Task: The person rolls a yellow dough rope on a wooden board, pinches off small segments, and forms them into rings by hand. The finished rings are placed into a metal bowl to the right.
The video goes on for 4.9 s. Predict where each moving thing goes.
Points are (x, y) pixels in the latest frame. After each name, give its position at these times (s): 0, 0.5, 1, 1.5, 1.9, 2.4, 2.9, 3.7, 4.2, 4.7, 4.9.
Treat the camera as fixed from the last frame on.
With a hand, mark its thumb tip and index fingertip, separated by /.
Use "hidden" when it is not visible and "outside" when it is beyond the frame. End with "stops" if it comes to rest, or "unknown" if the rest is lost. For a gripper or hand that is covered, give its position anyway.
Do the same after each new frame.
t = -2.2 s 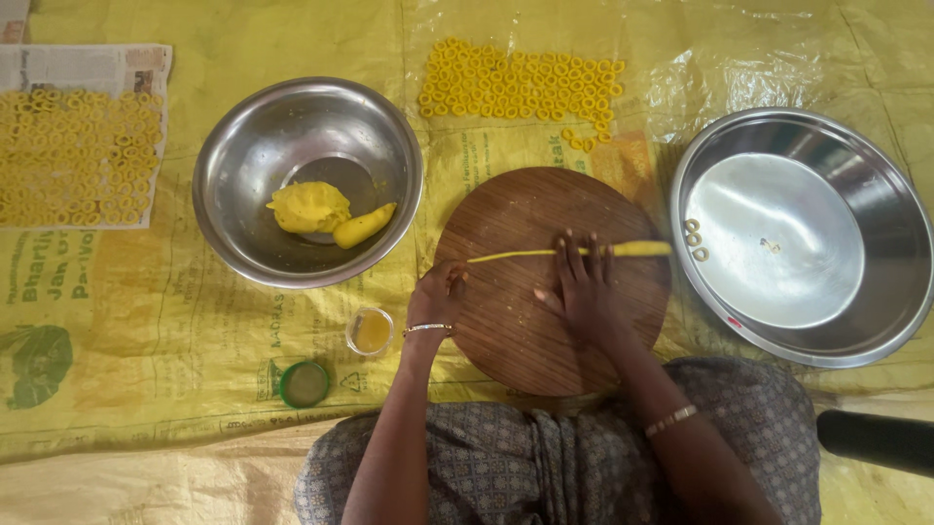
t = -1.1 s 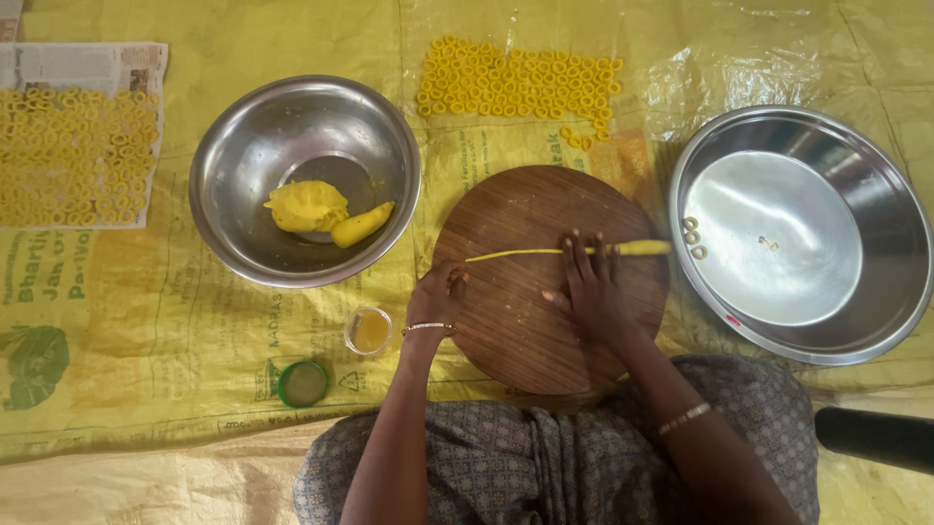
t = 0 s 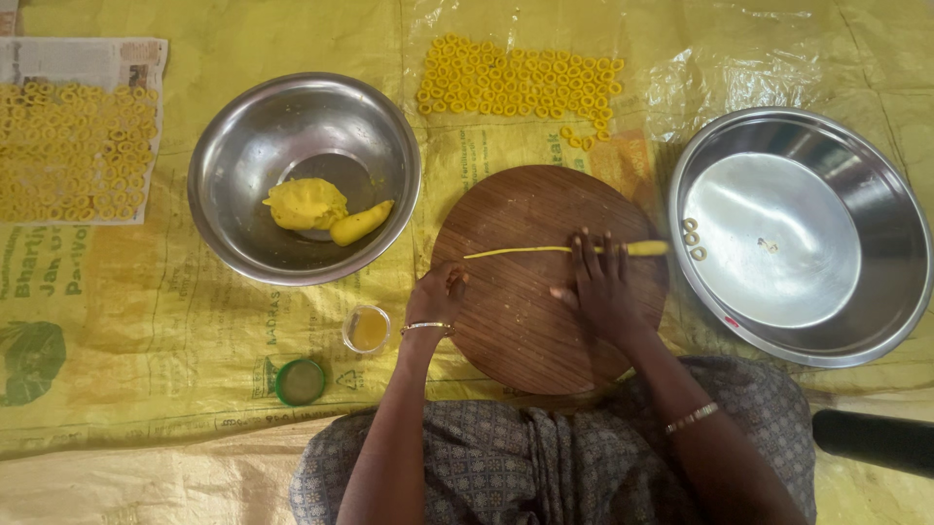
yellow dough rope: (581, 249) (581, 249) (591, 249) (594, 248) (592, 251) (594, 250) (597, 252) (602, 252) stops
left hand: (464, 279)/(460, 269) (477, 272)/(473, 247) (490, 261)/(491, 263) (507, 260)/(506, 268) (511, 259)/(504, 263) (511, 258)/(513, 258) (513, 262)/(515, 259) (519, 263)/(519, 262) (519, 265)/(517, 262) (518, 265)/(514, 260) (515, 266)/(508, 256)
right hand: (553, 291)/(578, 239) (586, 260)/(589, 228) (528, 293)/(523, 278) (520, 283)/(523, 272) (525, 280)/(521, 272) (535, 271)/(534, 264) (528, 270)/(525, 266) (525, 273)/(525, 266) (534, 271)/(531, 259) (532, 270)/(525, 258) (527, 277)/(523, 264)

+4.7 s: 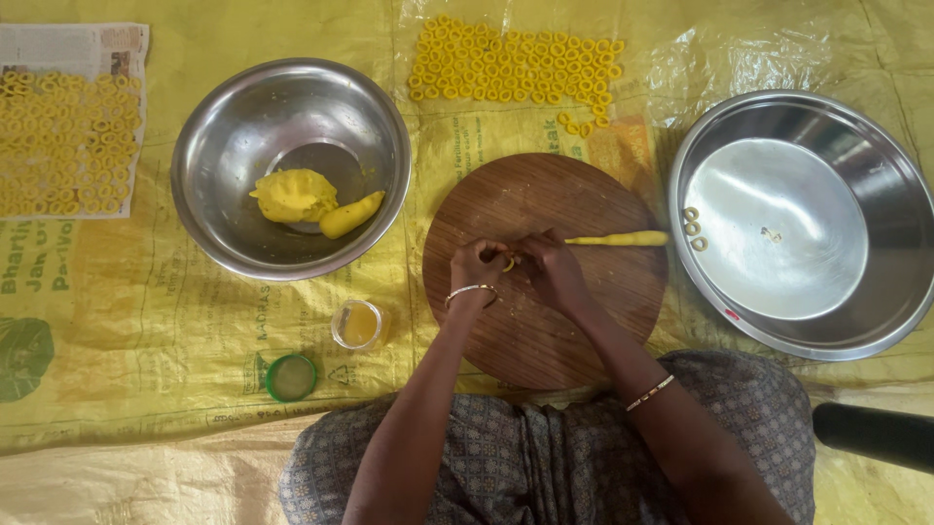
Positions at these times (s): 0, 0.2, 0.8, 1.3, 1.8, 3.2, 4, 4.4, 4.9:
small yellow dough ring: (506, 262) (502, 259) (490, 248) (501, 246) (505, 254) (504, 252) (501, 250) (464, 263) (457, 264)
left hand: (507, 253)/(503, 248) (503, 255)/(497, 244) (486, 240)/(486, 234) (498, 237)/(500, 231) (501, 244)/(499, 236) (502, 247)/(500, 239) (498, 239)/(498, 235) (462, 249)/(463, 248) (458, 249)/(453, 234)
right hand: (520, 259)/(513, 248) (515, 267)/(511, 253) (507, 268)/(502, 256) (510, 246)/(507, 241) (511, 248)/(507, 241) (513, 251)/(509, 239) (521, 248)/(515, 241) (560, 252)/(553, 241) (579, 259)/(574, 248)

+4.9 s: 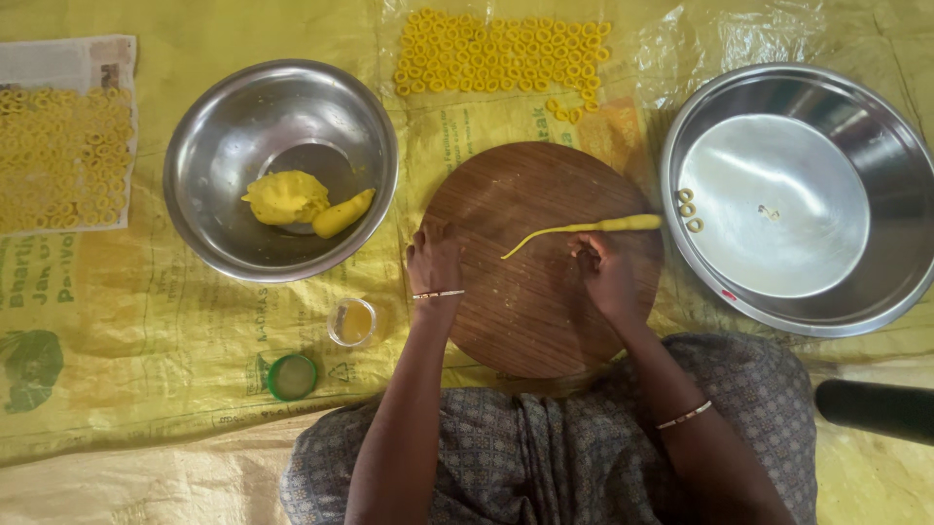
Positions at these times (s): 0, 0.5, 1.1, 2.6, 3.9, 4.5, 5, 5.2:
yellow dough rope: (588, 226) (588, 226) (597, 227) (600, 226) stops
left hand: (455, 247)/(449, 233) (510, 256)/(508, 243) (524, 246)/(521, 243) (530, 228)/(522, 236) (547, 238)/(543, 237) (539, 236)/(543, 237) (538, 242)/(538, 238) (533, 240)/(530, 229)
right hand: (577, 251)/(572, 241) (556, 264)/(558, 256) (536, 266)/(539, 247) (546, 251)/(544, 244) (557, 250)/(559, 241) (556, 252)/(550, 240) (567, 245)/(564, 232) (547, 261)/(545, 234)

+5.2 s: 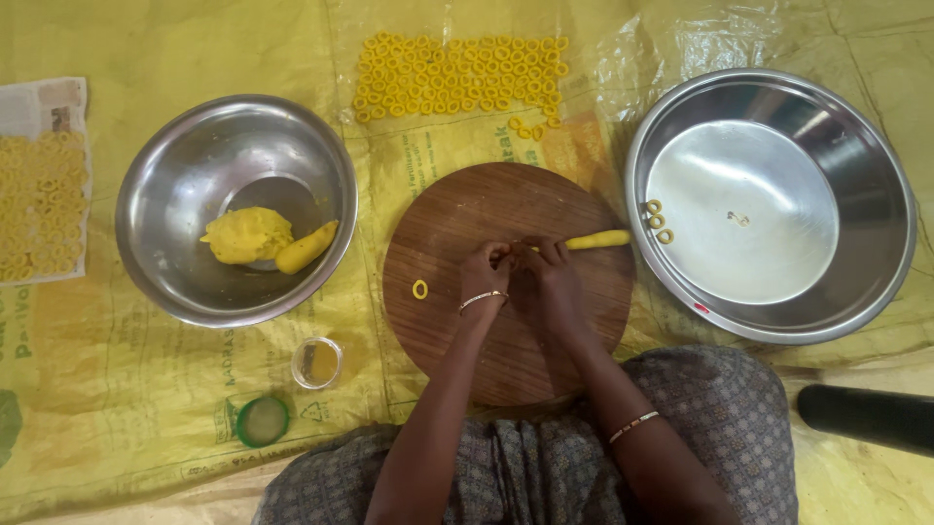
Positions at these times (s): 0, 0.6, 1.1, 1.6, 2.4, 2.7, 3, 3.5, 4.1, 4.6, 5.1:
small yellow dough ring: (514, 264) (503, 262) (494, 261) (476, 258) (486, 260) (515, 266) (525, 274) (560, 255) (674, 241) (659, 249) (659, 247)
left hand: (510, 254)/(506, 243) (507, 251)/(502, 239) (491, 252)/(491, 241) (471, 249)/(472, 240) (477, 252)/(484, 247) (504, 260)/(504, 254) (518, 272)/(518, 263) (531, 272)/(528, 260) (674, 284)/(631, 253) (662, 279)/(626, 240) (655, 293)/(625, 272)
right hand: (519, 280)/(516, 253) (518, 269)/(513, 254) (513, 266)/(513, 259) (515, 277)/(512, 258) (525, 264)/(517, 250) (540, 279)/(530, 265) (538, 278)/(532, 269) (566, 260)/(567, 255) (682, 246)/(685, 241) (676, 250)/(675, 247) (677, 249)/(675, 247)

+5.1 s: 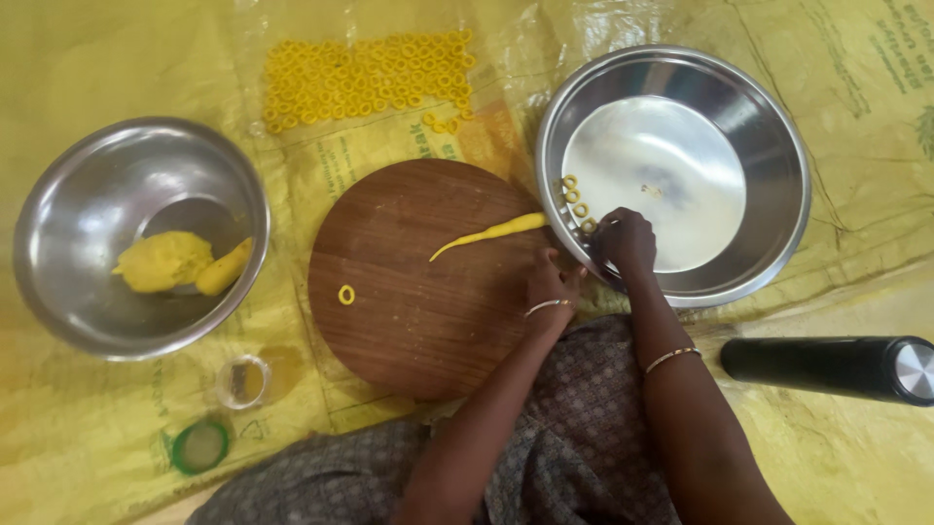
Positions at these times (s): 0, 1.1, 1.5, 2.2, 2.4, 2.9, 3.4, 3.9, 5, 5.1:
yellow dough rope: (492, 232) (492, 232) (492, 232) (492, 232) (492, 232) (492, 232) (492, 232) (492, 232) (482, 217) (477, 216)
small yellow dough ring: (346, 295) (342, 285) (351, 276) (474, 247) (484, 244) (599, 202) (602, 226) (600, 229) stops
left hand: (584, 272)/(555, 254) (345, 289)/(342, 272) (353, 276)/(347, 266) (471, 248)/(461, 236) (484, 241)/(476, 232) (549, 256)/(531, 231) (578, 270)/(567, 251) (569, 273)/(560, 256) (382, 296)/(375, 278) (372, 294)/(368, 275)
right hand: (604, 226)/(603, 225) (475, 258)/(472, 248) (482, 259)/(478, 245) (488, 244)/(476, 241) (495, 242)/(487, 242) (607, 200)/(607, 199) (610, 224)/(609, 224) (613, 223)/(610, 224) (522, 225)/(504, 201) (509, 229)/(498, 202)

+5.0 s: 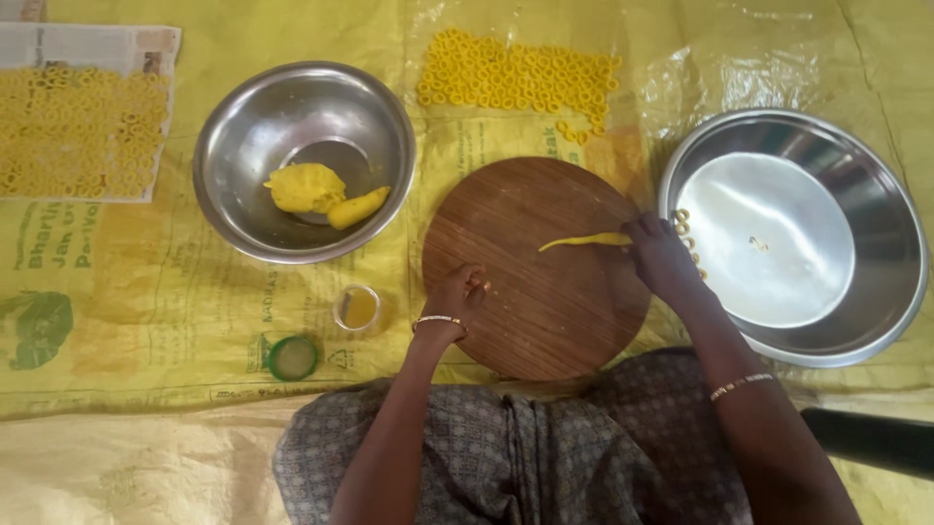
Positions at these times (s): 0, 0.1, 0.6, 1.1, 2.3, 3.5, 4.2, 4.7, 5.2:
yellow dough rope: (595, 238) (599, 233) (539, 253) (547, 257) (546, 257) (551, 252) (556, 245) (559, 249) (563, 262)
left hand: (488, 286)/(483, 269) (482, 281)/(479, 264) (448, 264)/(441, 253) (460, 261)/(450, 247) (469, 261)/(461, 246) stops
right hand: (633, 253)/(622, 228) (627, 252)/(623, 225) (566, 260)/(554, 242) (520, 296)/(521, 252) (490, 301)/(501, 255) (494, 285)/(503, 244) (499, 266)/(514, 227) (499, 280)/(517, 239) (504, 304)/(521, 261)

